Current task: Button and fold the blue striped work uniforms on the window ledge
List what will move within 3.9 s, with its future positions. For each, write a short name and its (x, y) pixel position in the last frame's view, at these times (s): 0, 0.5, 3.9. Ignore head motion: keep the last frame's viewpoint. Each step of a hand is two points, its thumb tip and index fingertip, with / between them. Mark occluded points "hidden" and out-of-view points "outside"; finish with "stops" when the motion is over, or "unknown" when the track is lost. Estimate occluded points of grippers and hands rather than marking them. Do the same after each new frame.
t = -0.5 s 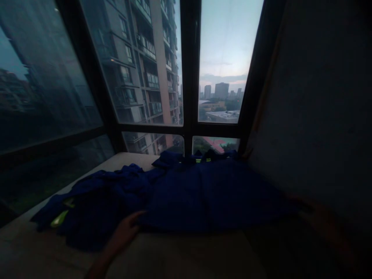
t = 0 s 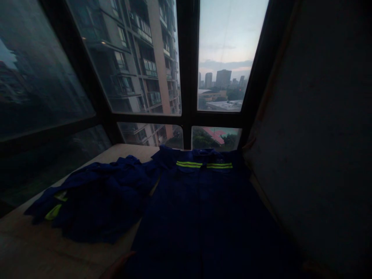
blue work jacket with yellow stripes: (207, 201) (205, 212) (200, 211)

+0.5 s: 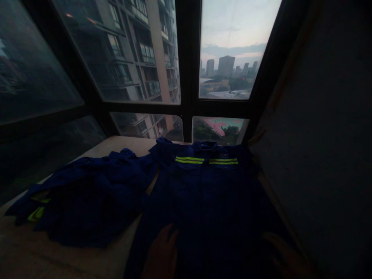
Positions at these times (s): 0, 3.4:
left hand: (168, 250)/(177, 233) (213, 243)/(213, 220)

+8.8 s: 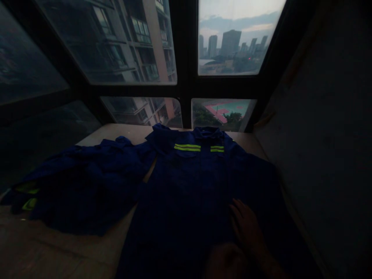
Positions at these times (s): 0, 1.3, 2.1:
blue work jacket with yellow stripes: (201, 205) (199, 185) (204, 191)
left hand: (233, 240)/(237, 243) (154, 122)/(156, 123) (163, 190)/(162, 182)

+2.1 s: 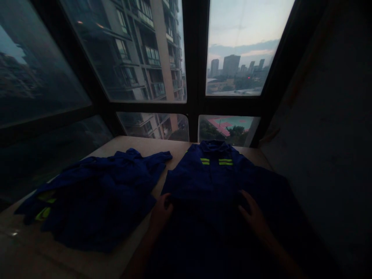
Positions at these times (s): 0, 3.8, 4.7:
blue work jacket with yellow stripes: (214, 208) (215, 219) (214, 205)
left hand: (171, 204)/(171, 195) (164, 203)/(164, 193) (177, 200)/(175, 187)
right hand: (237, 206)/(237, 192) (201, 272)/(196, 259) (183, 164)/(184, 160)

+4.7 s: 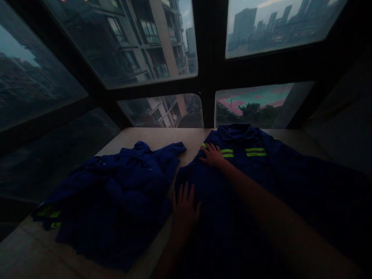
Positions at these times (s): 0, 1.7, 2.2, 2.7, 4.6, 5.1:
blue work jacket with yellow stripes: (247, 209) (264, 254) (259, 250) (256, 242) (252, 226) (249, 221)
left hand: (198, 202)/(194, 186) outside outside unknown
right hand: (200, 158)/(201, 151) outside outside outside/(188, 259) outside unknown

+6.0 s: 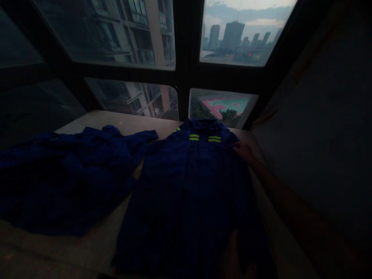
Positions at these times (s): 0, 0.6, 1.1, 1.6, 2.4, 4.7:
blue work jacket with yellow stripes: (195, 195) (193, 195) (195, 197) (193, 196) (196, 197) (208, 188)
left hand: (253, 277)/(235, 232) (256, 278)/(242, 228) outside/(246, 238) (217, 264)/(216, 238) (187, 255)/(191, 236) (204, 261)/(214, 234)
right hand: (233, 147)/(232, 146) (230, 150)/(233, 150) (236, 145)/(236, 143) (210, 152)/(211, 147) (213, 159)/(212, 153) (191, 154)/(190, 148)

